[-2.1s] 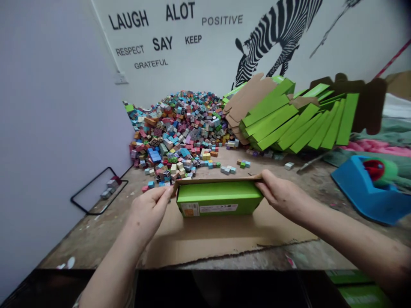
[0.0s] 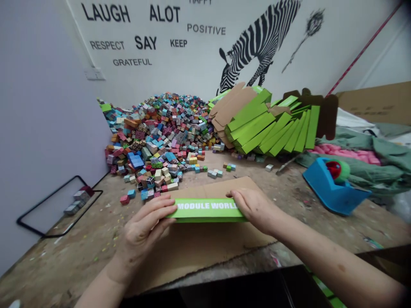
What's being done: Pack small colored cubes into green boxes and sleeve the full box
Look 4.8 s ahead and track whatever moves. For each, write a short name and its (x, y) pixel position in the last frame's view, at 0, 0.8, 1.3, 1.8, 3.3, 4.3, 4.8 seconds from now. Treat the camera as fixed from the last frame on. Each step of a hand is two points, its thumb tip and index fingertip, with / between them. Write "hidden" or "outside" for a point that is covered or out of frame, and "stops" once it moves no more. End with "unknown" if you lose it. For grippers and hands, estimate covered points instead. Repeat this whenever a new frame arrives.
green Module World box: (205, 210) (207, 198) (203, 196) (210, 194) (211, 194) (208, 197) (218, 194)
left hand: (171, 221)/(178, 207) (185, 211)/(189, 196) (186, 207)/(180, 181) (190, 207)/(185, 187) (188, 208)/(182, 187) (187, 206)/(182, 187) (216, 198)/(219, 174)

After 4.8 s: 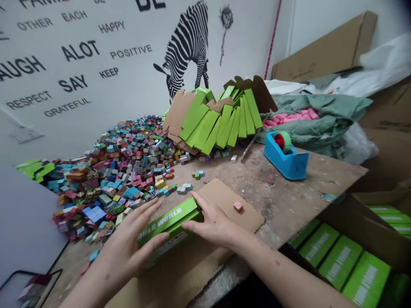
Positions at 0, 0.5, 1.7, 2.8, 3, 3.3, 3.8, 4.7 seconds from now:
green Module World box: (164, 229) (171, 224) (167, 230) (169, 231) (169, 226) (172, 225) (179, 222) (165, 230)
left hand: (162, 235)/(162, 205) (193, 219)/(193, 192) (197, 207)/(195, 195) (200, 201)/(199, 198) (198, 201)/(196, 195) (199, 205)/(197, 197) (207, 204)/(200, 198) (199, 214)/(201, 192)
right hand: (185, 225)/(188, 194) (198, 220)/(195, 193) (197, 219)/(193, 197) (192, 219)/(191, 194) unknown

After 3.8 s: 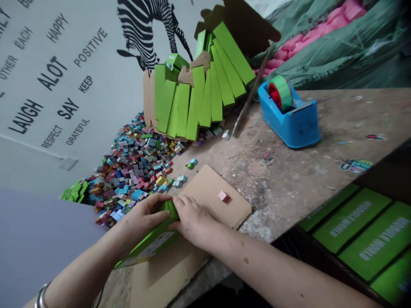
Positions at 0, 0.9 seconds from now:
green Module World box: (145, 235) (136, 242)
right hand: (170, 224)/(172, 202) (175, 221)/(172, 193)

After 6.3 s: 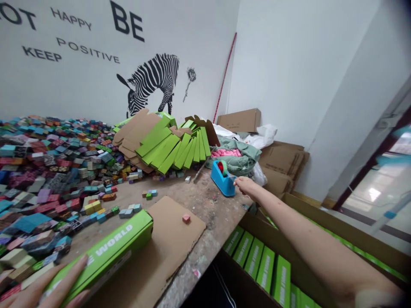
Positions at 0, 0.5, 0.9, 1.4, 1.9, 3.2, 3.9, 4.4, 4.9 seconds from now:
green Module World box: hidden hidden hidden (91, 264) (88, 260) (96, 257) (118, 239) (100, 294) (100, 304)

